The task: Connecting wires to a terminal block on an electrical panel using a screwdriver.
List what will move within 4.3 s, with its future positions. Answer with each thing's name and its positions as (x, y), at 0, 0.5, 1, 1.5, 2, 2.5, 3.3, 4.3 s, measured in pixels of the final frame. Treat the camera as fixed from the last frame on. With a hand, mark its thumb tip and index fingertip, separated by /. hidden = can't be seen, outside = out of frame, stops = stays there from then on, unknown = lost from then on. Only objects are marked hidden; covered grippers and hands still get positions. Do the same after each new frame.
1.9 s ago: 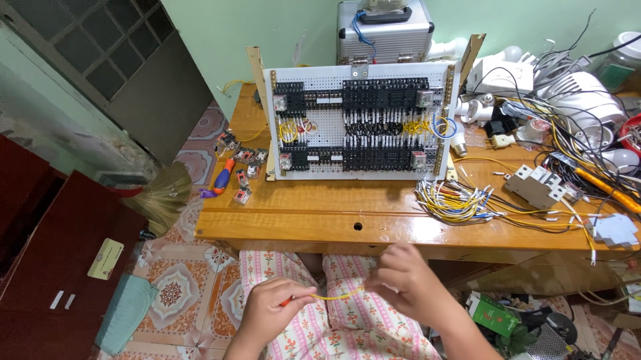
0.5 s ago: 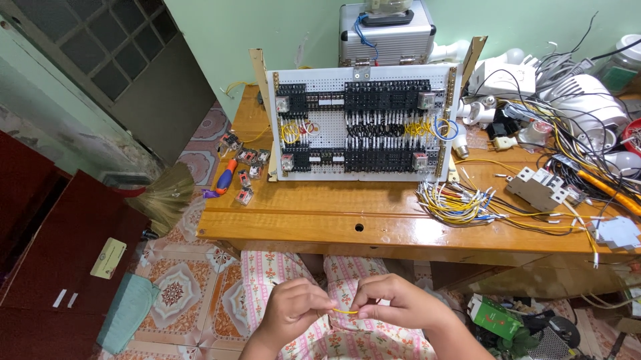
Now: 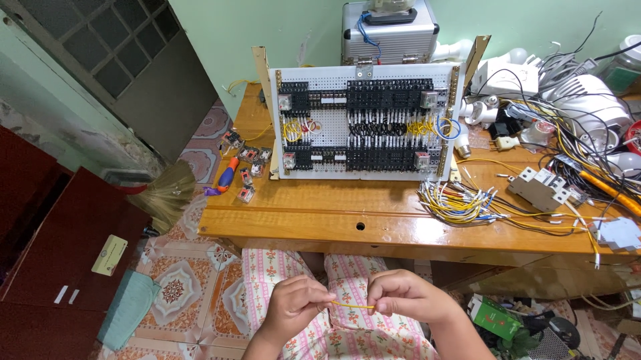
short yellow wire: (352, 306) (352, 304) (360, 285) (349, 278) (342, 288) hidden hidden hidden
left hand: (332, 305)/(333, 300) (326, 300)/(333, 291) (331, 296)/(333, 294) (327, 293)/(327, 289) (328, 293)/(329, 287) (326, 291)/(327, 286) stops
right hand: (376, 307)/(375, 313) (379, 311)/(367, 311) (390, 300)/(383, 268) (370, 282)/(362, 268) (362, 296)/(352, 287) (441, 236)/(440, 234) (455, 211)/(451, 205) (456, 220)/(457, 207)

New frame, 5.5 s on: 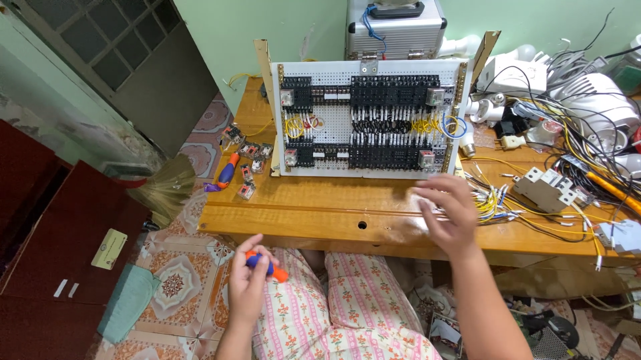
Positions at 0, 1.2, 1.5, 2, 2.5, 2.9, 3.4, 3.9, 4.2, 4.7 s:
orange and blue screwdriver: (268, 268) (278, 263) (276, 268) (275, 261) (240, 158) (248, 129) (264, 111) (271, 113) stops
left hand: (266, 259)/(261, 236) (271, 268)/(260, 246) (266, 266)/(260, 249) (266, 260)/(259, 245) (240, 166)/(232, 160) (251, 132)/(242, 126) (264, 118)/(263, 99) (271, 122)/(271, 100) (280, 116)/(271, 109) (281, 106)/(254, 81)
right hand: (417, 199)/(416, 193) (286, 172)/(286, 148) (291, 167)/(289, 147) (295, 167)/(290, 149) (284, 137)/(288, 132) (284, 127)/(288, 133) (287, 127)/(293, 131) (284, 134)/(292, 133) stops

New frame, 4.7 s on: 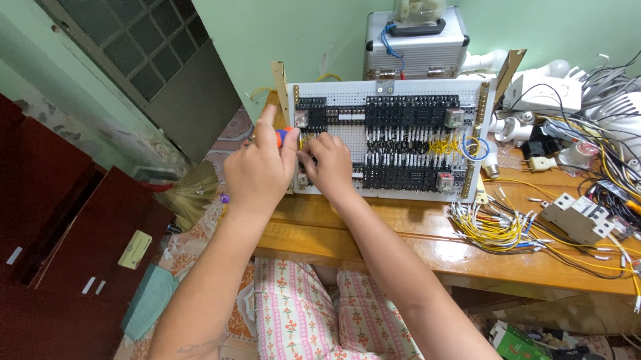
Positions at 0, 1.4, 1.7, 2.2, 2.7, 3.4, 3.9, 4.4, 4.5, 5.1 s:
orange and blue screwdriver: (285, 136) (270, 188) (270, 186) (289, 182) (282, 187) (279, 185) (280, 186) (242, 256) (268, 266) (319, 299)
short yellow wire: (302, 144) (314, 134) (316, 133) (325, 139) (322, 143) (314, 152) (319, 141) (373, 262) (382, 269) (357, 292)
left hand: (292, 129)/(267, 104) (272, 192)/(262, 183) (271, 190)/(261, 181) (291, 189)/(289, 170) (286, 191)/(275, 172) (283, 190)/(265, 170) (282, 192)/(257, 167) (258, 255)/(255, 246) (285, 261)/(292, 242) (348, 299)/(350, 292)
right hand: (300, 152)/(307, 155) (334, 134)/(323, 133) (336, 133)/(326, 128) (323, 138)/(319, 133) (307, 148)/(310, 136) (302, 147)/(298, 139) (311, 131)/(307, 125) (360, 258)/(365, 252) (368, 276)/(360, 262) (372, 303)/(361, 297)

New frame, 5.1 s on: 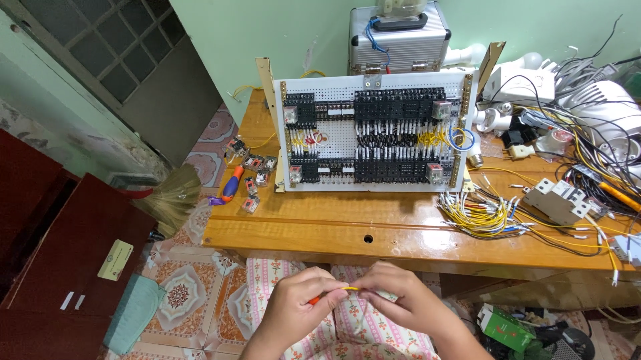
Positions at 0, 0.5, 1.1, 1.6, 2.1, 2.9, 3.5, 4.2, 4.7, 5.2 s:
orange and blue screwdriver: (314, 299) (308, 306) (311, 300) (311, 301) (312, 308) (312, 308) (308, 299) (308, 291) (294, 288) (294, 287)
short yellow wire: (351, 289) (354, 298) (354, 287) (356, 299) (363, 287) (363, 286) (362, 285) (360, 280) (499, 247) (488, 220)
left hand: (342, 296)/(344, 289) (339, 305)/(340, 300) (339, 297)/(340, 291) (338, 293)/(336, 291) (337, 305)/(341, 300) (335, 306)/(340, 302) (334, 295)/(334, 294) (331, 284)/(330, 282) (318, 281)/(323, 273) (318, 283)/(321, 275)
right hand: (366, 298)/(355, 293) (372, 306)/(364, 303) (380, 295)/(369, 284) (381, 318)/(378, 313) (389, 285)/(388, 274) (388, 282)/(382, 269) (395, 282)/(388, 274) (392, 284)/(390, 277) (479, 238)/(480, 231) (498, 224)/(499, 218)

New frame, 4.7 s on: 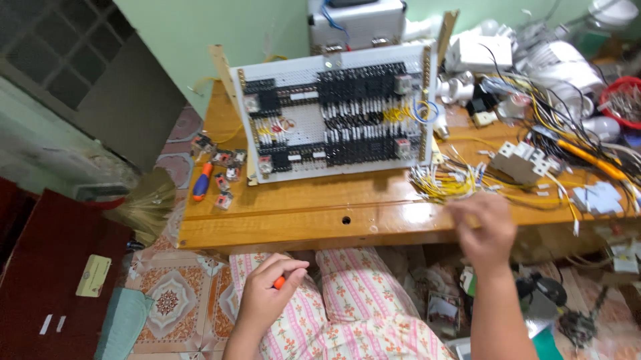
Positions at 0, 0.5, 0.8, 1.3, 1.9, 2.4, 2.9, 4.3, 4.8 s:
orange and blue screwdriver: (278, 283) (278, 282) (282, 270) (244, 183) (251, 137) (255, 127) (254, 132) hidden (261, 134)
short yellow wire: (471, 219) (460, 195) hidden hidden hidden hidden hidden hidden hidden
short white wire: (290, 124) (290, 124) (290, 124) (290, 124) (282, 128) (281, 129) (282, 130) hidden (283, 135)
left hand: (302, 273)/(306, 265) (301, 276)/(304, 267) (292, 277)/(296, 241) (243, 173)/(238, 174) (256, 133)/(251, 136) (268, 131)/(268, 129) (255, 134)/(258, 123) (280, 136)/(264, 128) (268, 129)/(243, 107)
right hand: (452, 213)/(452, 206) (469, 197)/(470, 191) (478, 203)/(467, 187) (303, 156)/(297, 149) (280, 132)/(283, 125) (276, 133)/(281, 126) (278, 136)/(284, 127) stops

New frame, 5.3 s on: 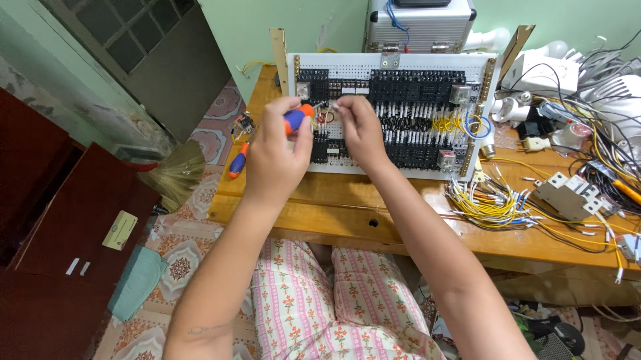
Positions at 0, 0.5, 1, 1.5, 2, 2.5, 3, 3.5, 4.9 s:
orange and blue screwdriver: (297, 117) (296, 145) (302, 148) (322, 151) (308, 148) (316, 150) (315, 151) (313, 153) (332, 194)
short white wire: (332, 108) (329, 105) (335, 103) (333, 105) (334, 106) (330, 105) (324, 102) (353, 91) (358, 210)
left hand: (305, 120)/(295, 98) (302, 147)/(294, 135) (309, 150)/(302, 142) (321, 154)/(324, 145) (319, 148)/(302, 140) (319, 157)/(311, 123) (324, 157)/(308, 129) (320, 157)/(310, 134) (344, 188)/(341, 179)
right hand: (342, 107)/(335, 107) (352, 89)/(342, 87) (358, 95)/(346, 91) (350, 98)/(338, 95) (350, 100)/(338, 98) (343, 102)/(330, 100) (332, 96)/(321, 94) (365, 90)/(350, 84) (353, 181)/(344, 184)

